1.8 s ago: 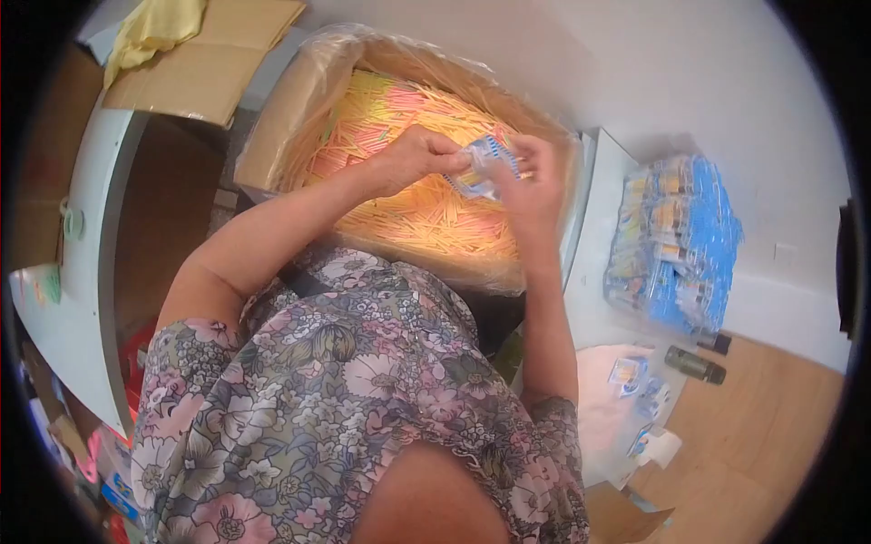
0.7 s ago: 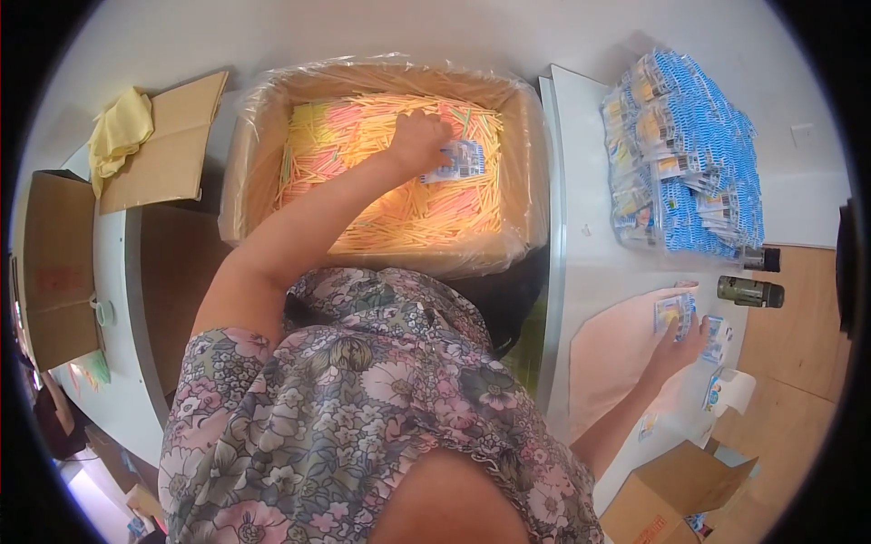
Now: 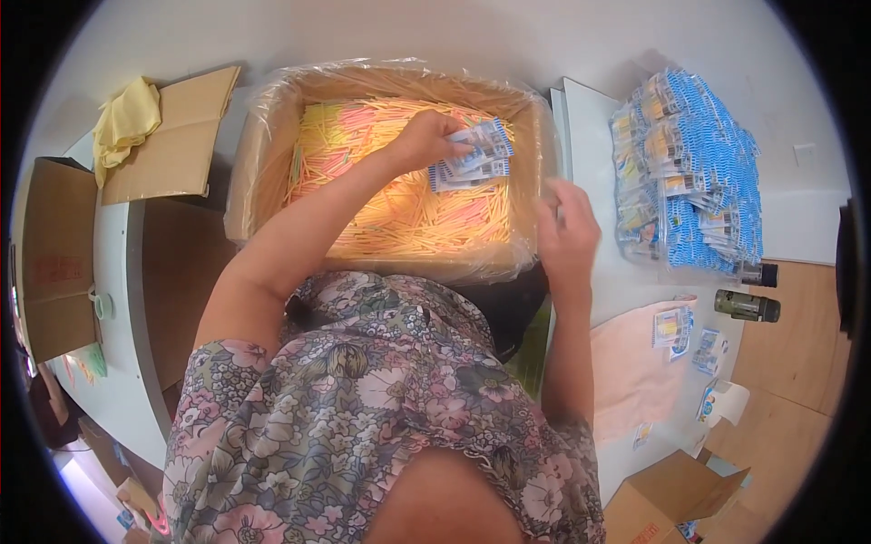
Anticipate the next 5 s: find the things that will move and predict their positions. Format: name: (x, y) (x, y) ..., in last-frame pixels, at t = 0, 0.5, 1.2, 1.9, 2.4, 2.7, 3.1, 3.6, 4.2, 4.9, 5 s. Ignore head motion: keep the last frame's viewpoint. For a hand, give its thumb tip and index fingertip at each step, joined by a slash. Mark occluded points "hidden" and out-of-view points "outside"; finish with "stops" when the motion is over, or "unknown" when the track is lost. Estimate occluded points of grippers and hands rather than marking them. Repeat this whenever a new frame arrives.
small blue and clear plastic packet: (478, 144) (466, 129) (288, 87) (277, 89) (267, 92) (272, 94) (374, 150) (396, 162) (391, 159) (382, 159) (375, 169)
bunch of pink and orange sticks: hidden hidden hidden hidden (345, 102) (343, 95) (379, 105) (383, 123) (375, 117) (373, 122) (366, 139)
left hand: (467, 151)/(467, 143) (455, 138)/(461, 132) (285, 97)/(296, 91) (280, 98)/(292, 91) (272, 99)/(285, 90) (273, 99)/(285, 90) (369, 156)/(380, 154) (381, 161)/(389, 154) (379, 151)/(385, 140) (373, 154)/(380, 151) (379, 160)/(384, 155)
right hand: (549, 204)/(559, 184) (480, 129)/(484, 125) (315, 194)/(321, 193) (327, 185)/(327, 176) (331, 106)/(334, 116) (330, 101)/(329, 113) (371, 117)/(382, 84) (393, 127)/(393, 114) (404, 122)/(407, 124) (386, 89)/(369, 95) (362, 116)/(366, 117)

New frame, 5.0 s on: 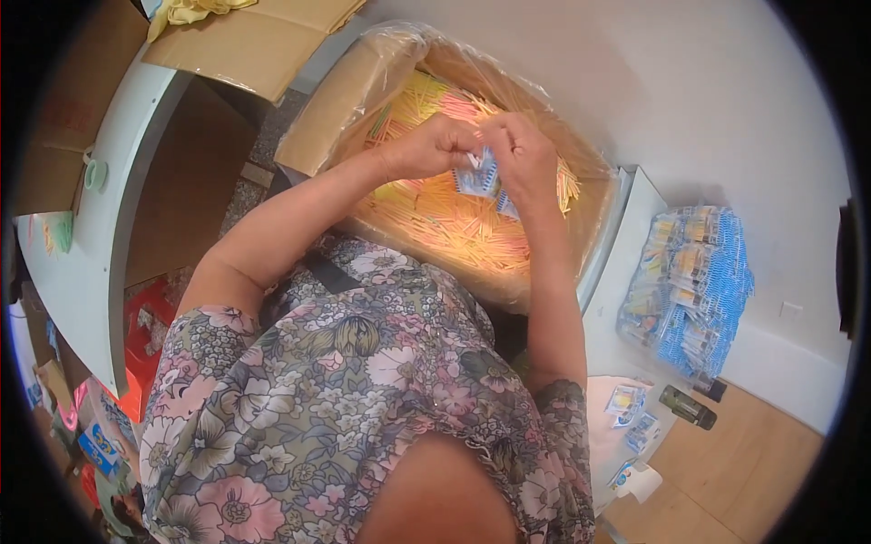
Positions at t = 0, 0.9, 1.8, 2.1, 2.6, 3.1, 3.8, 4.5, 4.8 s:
small blue and clear plastic packet: (476, 173) (472, 219) (493, 179) (487, 176) (490, 175) (500, 180) (499, 174) (632, 401) (626, 401)
bunch of pink and orange sticks: (480, 140) (515, 198) (496, 253) (517, 242) (504, 254) (549, 224) (488, 180) (625, 402) (620, 401)
left hand: (479, 165)/(484, 161) (471, 214)/(474, 217) (485, 173)/(490, 179) (481, 167)/(481, 176) (485, 165)/(482, 175) (479, 172)/(483, 171) (484, 169)/(486, 173) (464, 189)/(466, 181) (517, 193)/(521, 183)
right hand: (496, 122)/(492, 122) (492, 194)/(494, 196) (499, 228)/(506, 232) (522, 213)/(524, 224) (505, 229)/(514, 238) (544, 189)/(549, 204) (527, 150)/(525, 153) (635, 405)/(643, 402) (631, 401)/(644, 402)

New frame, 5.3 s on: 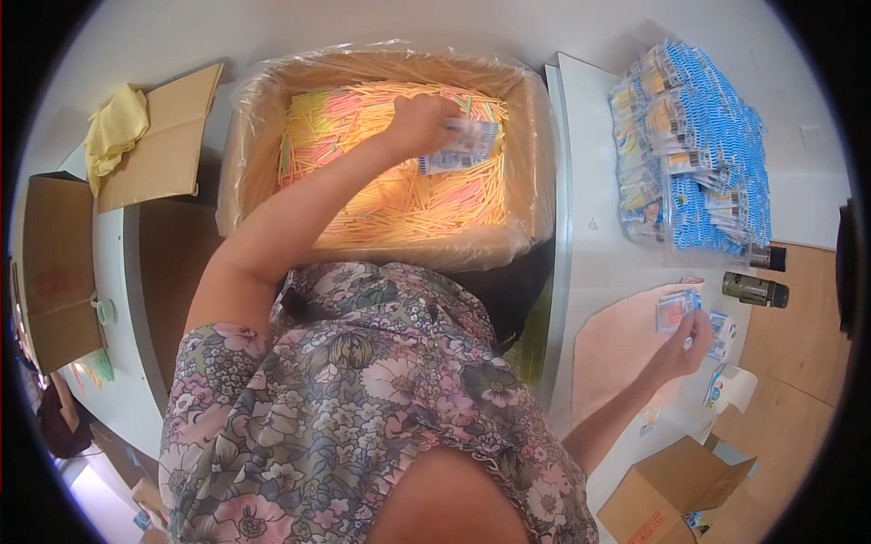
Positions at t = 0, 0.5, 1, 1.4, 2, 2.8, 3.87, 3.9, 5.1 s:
small blue and clear plastic packet: (468, 137) (274, 164) (192, 146) (177, 155) (247, 207) (176, 209) (295, 155) (296, 154) (295, 169)
bunch of pink and yellow sticks: hidden hidden hidden hidden (363, 148) (318, 140) hidden hidden (470, 208)
left hand: (451, 137)/(455, 124) (365, 124)/(374, 112) (292, 108)/(302, 102) (293, 106)/(305, 104) (357, 187)/(358, 182) (324, 167)/(329, 154) (377, 141)/(396, 137) (383, 138)/(401, 134) (404, 161)/(415, 160)
right hand: (687, 316)/(696, 311) (394, 113)/(395, 114) (340, 195)/(349, 192) (345, 185)/(355, 183) (370, 166)/(367, 150) (359, 154)/(359, 155) (420, 203)/(436, 201) (424, 199)/(439, 199) (465, 175)/(472, 183)

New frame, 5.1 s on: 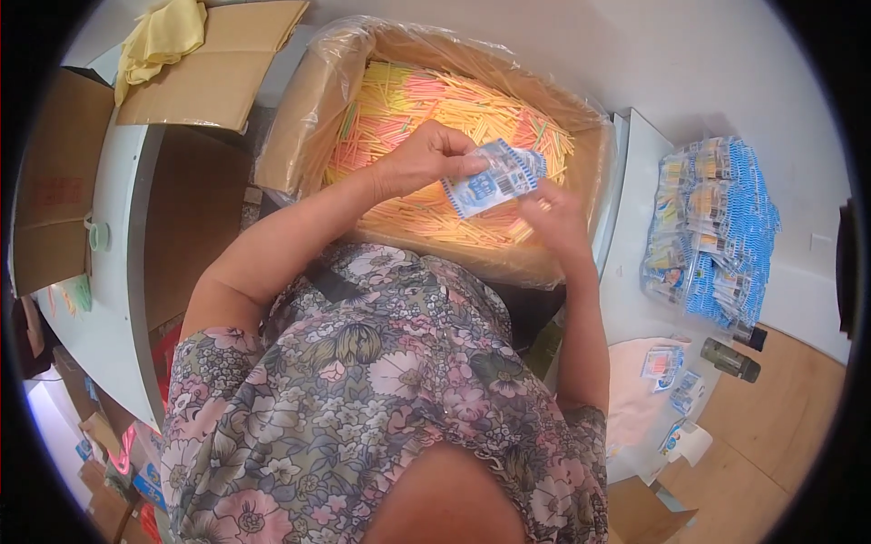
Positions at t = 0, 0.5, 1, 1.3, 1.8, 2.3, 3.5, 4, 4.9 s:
small blue and clear plastic packet: (487, 178) (481, 184) (493, 173) (494, 175) (498, 170) (648, 355) (663, 355) stops
small blue and clear plastic packet: (531, 165) (531, 165) (531, 165) (531, 165) (531, 165) (531, 165) (526, 164) (533, 160) (407, 94)
bunch of pink and yellow sticks: (523, 228) (515, 240) (540, 195) (530, 188) (489, 180) (644, 362) hidden hidden hidden
left hand: (481, 168)/(488, 168) (481, 174)/(484, 178) (481, 178)/(489, 171) (481, 188)/(490, 176) (486, 163)/(488, 167) (457, 170)/(464, 168) (511, 151)/(515, 139) (526, 153)/(526, 152) (394, 98)/(396, 99)
right hand: (528, 197)/(530, 205) (516, 214)/(513, 208) (541, 154)/(547, 172) (532, 150)/(540, 168) (531, 161)/(535, 155) (660, 368)/(666, 360) (674, 346)/(682, 341) (538, 149)/(536, 143) (422, 189)/(425, 181)

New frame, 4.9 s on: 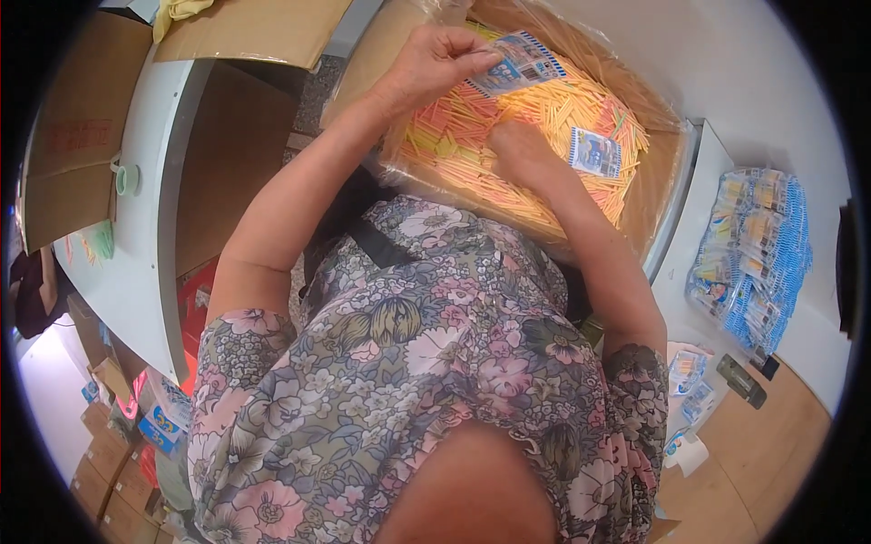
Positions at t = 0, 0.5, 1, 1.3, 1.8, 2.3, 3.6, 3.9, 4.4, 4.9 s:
small blue and clear plastic packet: (517, 63) (541, 177) (545, 179) (559, 157) (558, 154) (558, 146) (643, 281) (688, 383) (683, 366) (686, 369)
small blue and clear plastic packet: (595, 152) (595, 152) (595, 152) (595, 152) (595, 152) (595, 152) (595, 152) (595, 152) (592, 151) (613, 151)
bunch of orange and yellow sticks: hidden (565, 119) (574, 132) (579, 200) (597, 221) (587, 217) (643, 289) (686, 382) (682, 366) (698, 373)
left hand: (495, 63)/(494, 63) (531, 168)/(523, 169) (544, 169)/(539, 161) (553, 143)/(550, 149) (549, 144)/(549, 149) (549, 140)/(547, 143) (547, 163)/(542, 158) (568, 151)/(574, 142) (579, 145)/(588, 123) (602, 154)/(611, 139)
right hand: (497, 158)/(501, 150) (541, 125)/(549, 137) (551, 119)/(560, 127) (577, 168)/(584, 170) (587, 188)/(594, 196) (575, 187)/(576, 186) (653, 285)/(662, 272) (691, 390)/(696, 387) (692, 379)/(698, 383) (666, 257)/(687, 250)

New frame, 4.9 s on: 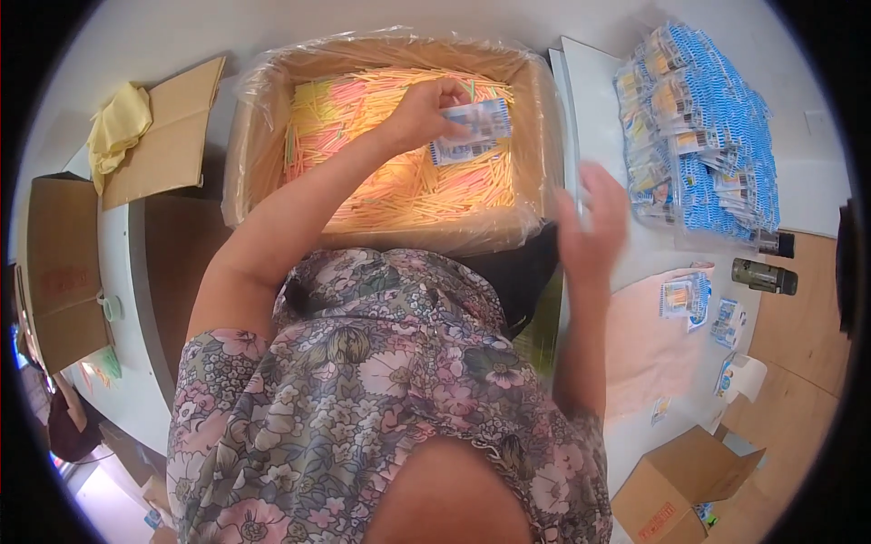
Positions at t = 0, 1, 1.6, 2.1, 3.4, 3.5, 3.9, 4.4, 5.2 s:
small blue and clear plastic packet: (475, 121) (280, 84) (289, 83) (276, 83) (398, 161) (398, 164) (411, 164) (409, 151) (395, 130)
bunch of multicolored sticks: hidden hidden hidden (343, 154) (400, 111) (395, 115) (385, 120) (447, 86) (442, 122)
left hand: (466, 130)/(468, 111) (275, 88)/(291, 83) (285, 91)/(291, 104) (275, 91)/(288, 88) (396, 160)/(410, 165) (396, 160)/(410, 164) (400, 156)/(400, 153) (402, 148)/(402, 141) (386, 133)/(396, 127)
right hand: (568, 190)/(584, 168) (332, 197)/(347, 186) (348, 220)/(357, 206) (335, 151)/(341, 164) (380, 112)/(385, 86) (386, 108)/(378, 94) (374, 87)/(372, 82) (421, 82)/(433, 92) (423, 83)/(440, 96)

